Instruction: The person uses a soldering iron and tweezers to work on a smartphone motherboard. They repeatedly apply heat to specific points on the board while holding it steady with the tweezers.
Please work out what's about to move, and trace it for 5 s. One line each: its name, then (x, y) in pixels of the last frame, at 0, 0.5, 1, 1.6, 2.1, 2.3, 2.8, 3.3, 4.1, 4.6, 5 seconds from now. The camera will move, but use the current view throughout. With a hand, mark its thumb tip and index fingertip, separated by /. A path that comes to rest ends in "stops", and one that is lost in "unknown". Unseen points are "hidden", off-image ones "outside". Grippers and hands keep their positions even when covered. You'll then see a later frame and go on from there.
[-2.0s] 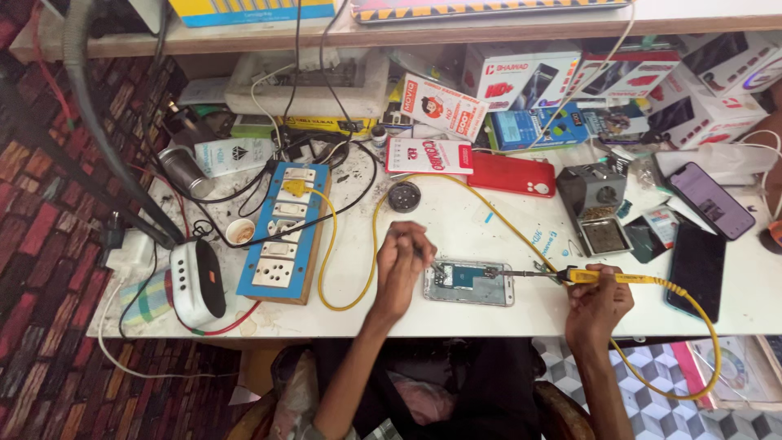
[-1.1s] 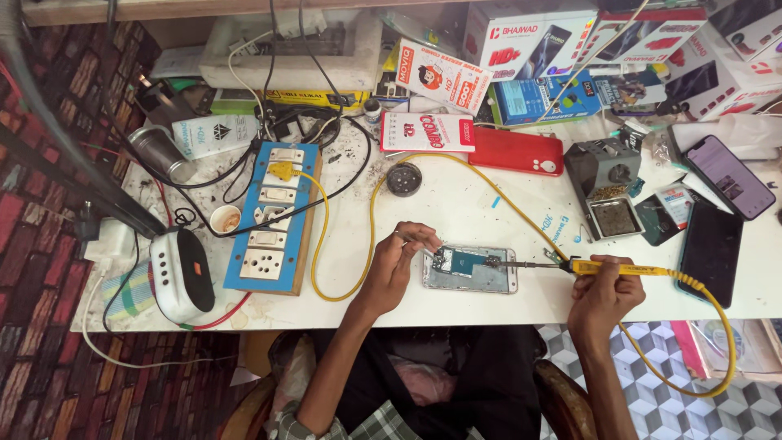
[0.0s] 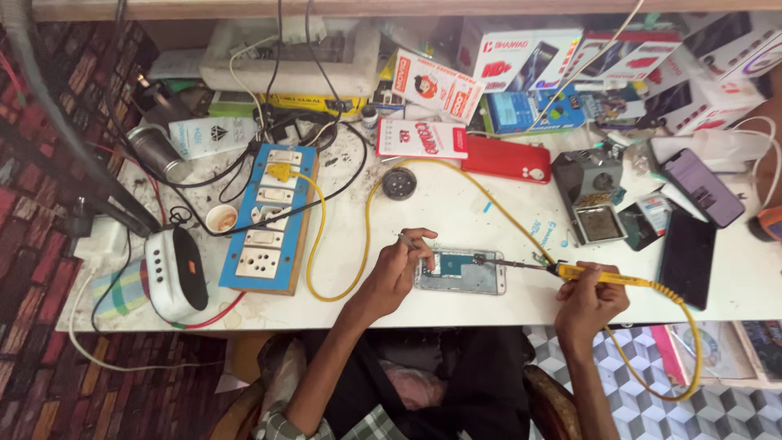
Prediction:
yellow soldering iron: (572, 271) (594, 260) (581, 266) (579, 270) (573, 268) (574, 272) (574, 269) (579, 267) (571, 259) stops
metal tweezers: (412, 244) (409, 245) (408, 250) (404, 241) (401, 242) (401, 244) (397, 236) (393, 231) (397, 232) (434, 227) (423, 225)
left hand: (412, 255)/(419, 244) (410, 256)/(424, 241) (409, 258)/(409, 250) (406, 249)/(421, 245) (406, 247)/(420, 246) (403, 247)/(416, 244) (400, 239)/(415, 229) (398, 236)/(412, 236) (396, 240)/(416, 233) (434, 229)/(450, 230) (430, 229)/(439, 236)
right hand: (597, 263)/(579, 267) (616, 264)/(604, 262) (604, 252)/(592, 268) (602, 257)/(594, 264) (598, 253)/(587, 266) (597, 257)/(586, 272) (598, 255)/(586, 269) (606, 255)/(592, 267) (595, 244)/(583, 255) (591, 252)/(580, 264) (595, 253)/(572, 258)

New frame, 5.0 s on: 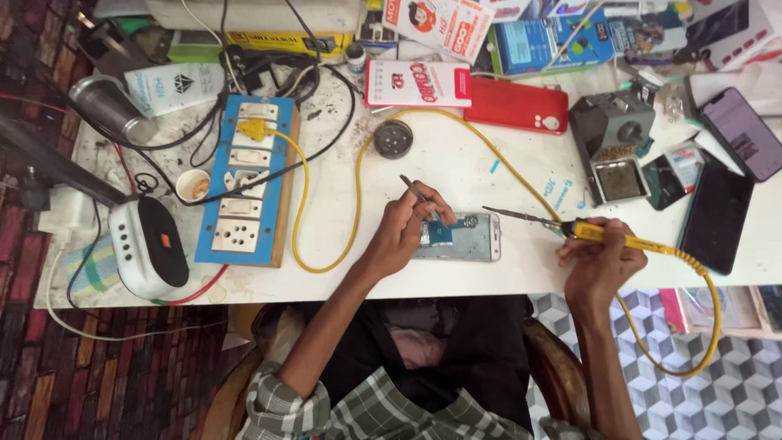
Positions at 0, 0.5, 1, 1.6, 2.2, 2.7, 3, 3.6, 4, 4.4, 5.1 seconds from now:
yellow soldering iron: (586, 231) (584, 236) (579, 233) (617, 200) (619, 185) (580, 199) (575, 211) (558, 202) (556, 204) (563, 206) (565, 203)
metal tweezers: (420, 196) (422, 198) (415, 204) (396, 189) (427, 182) (406, 178) (422, 188) (406, 181) (414, 179) (415, 185) (415, 177)
left hand: (428, 200)/(439, 207) (424, 209)/(436, 208) (418, 214)/(431, 210) (408, 194)/(422, 193) (435, 196)/(443, 186) (417, 186)/(430, 175) (427, 192)/(442, 177) (403, 179)/(415, 160) (415, 184)/(428, 171) (414, 188)/(428, 178) (415, 183)/(429, 179)
right hand: (615, 223)/(588, 227) (612, 224)/(588, 230) (608, 220)/(585, 229) (650, 215)/(621, 198) (642, 187)/(622, 192) (595, 190)/(576, 192) (596, 201)/(571, 210) (575, 197)/(551, 202) (574, 196)/(552, 205) (583, 196)/(560, 201) (583, 192)/(564, 202)

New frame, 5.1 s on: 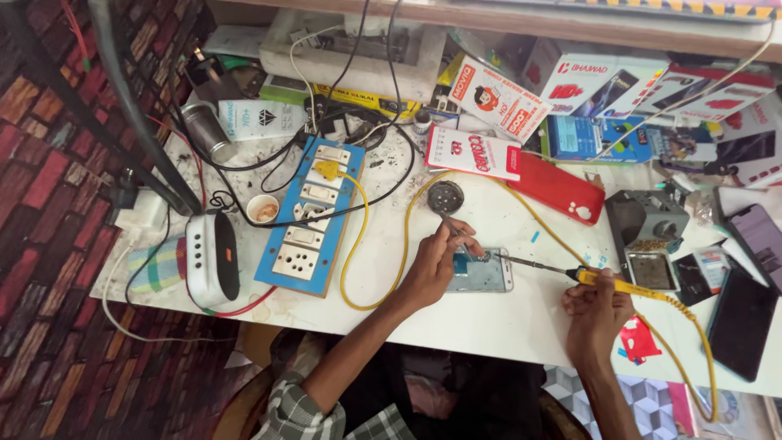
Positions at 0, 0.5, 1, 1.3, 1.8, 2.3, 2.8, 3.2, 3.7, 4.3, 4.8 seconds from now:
right hand: (608, 270)/(588, 276) (606, 269)/(583, 276) (609, 271)/(589, 279) (610, 271)/(587, 276) (607, 276)/(586, 279) (603, 274)/(578, 284) (609, 275)/(587, 282) (621, 275)/(586, 281) stops

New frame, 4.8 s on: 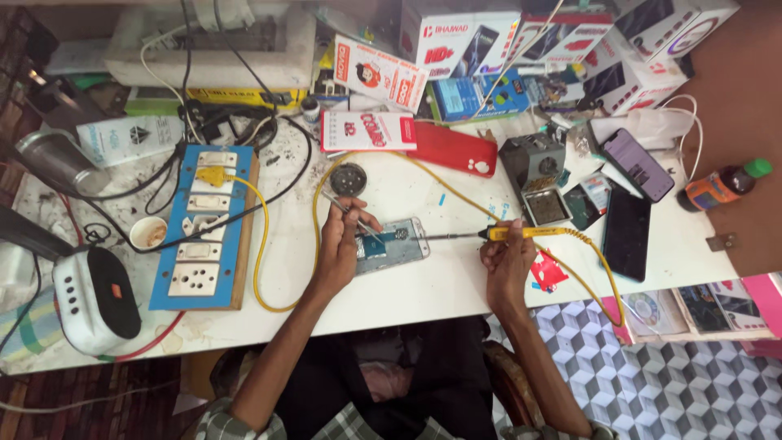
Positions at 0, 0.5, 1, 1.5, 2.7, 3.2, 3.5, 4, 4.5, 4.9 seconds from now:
right hand: (522, 222)/(502, 229) (530, 226)/(510, 231) (524, 223)/(504, 229) (527, 225)/(505, 231) (510, 223)/(492, 233) stops

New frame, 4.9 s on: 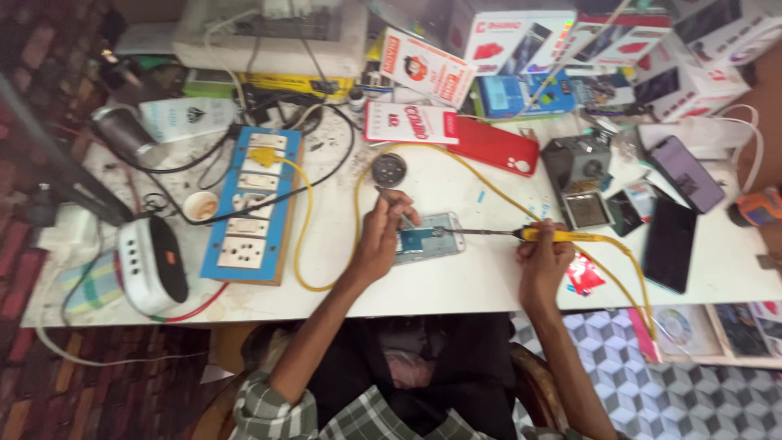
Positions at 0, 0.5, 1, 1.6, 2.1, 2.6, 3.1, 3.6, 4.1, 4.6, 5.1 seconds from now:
left hand: (400, 204)/(409, 205) (406, 209)/(414, 203) (412, 217)/(418, 219) (410, 219)/(413, 219) (407, 217)/(417, 224) (403, 212)/(416, 216) (404, 215)/(411, 212) (412, 214)/(417, 212) (413, 207)/(419, 206) (416, 211)/(421, 212) (413, 214)/(417, 213)

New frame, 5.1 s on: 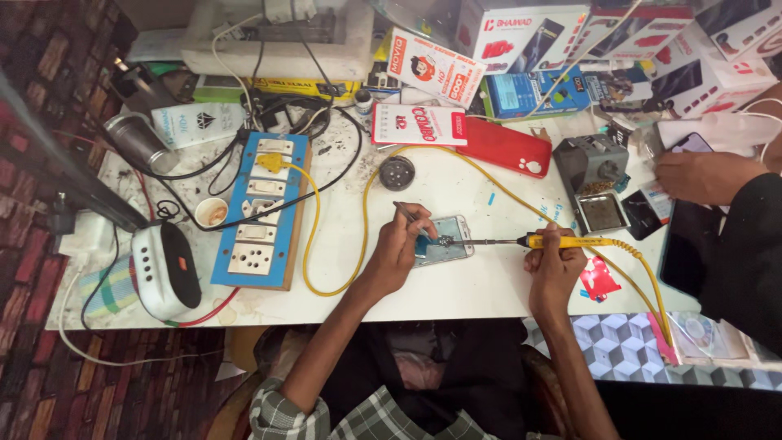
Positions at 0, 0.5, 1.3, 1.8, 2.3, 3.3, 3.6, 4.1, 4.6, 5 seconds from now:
yellow soldering iron: (538, 241) (538, 241) (556, 242) (542, 243) stops
metal tweezers: (415, 221) (414, 221) (413, 221) (419, 228) (409, 221) (424, 229) (403, 220) (409, 221) (391, 214) (387, 211)
left hand: (419, 219)/(424, 217) (418, 222)/(423, 218) (415, 223)/(424, 219) (420, 226)/(426, 224) (411, 220)/(421, 217) (427, 226)/(436, 227) (411, 220)/(419, 211) (411, 221)/(422, 217) (395, 212)/(395, 192) (391, 211)/(392, 194)
right hand: (554, 225)/(539, 238) (554, 226)/(539, 239) (577, 230)/(553, 238) (557, 227)/(536, 238) (564, 227)/(542, 239) (550, 224)/(532, 236) (564, 225)/(543, 235) (557, 223)/(538, 234) stops

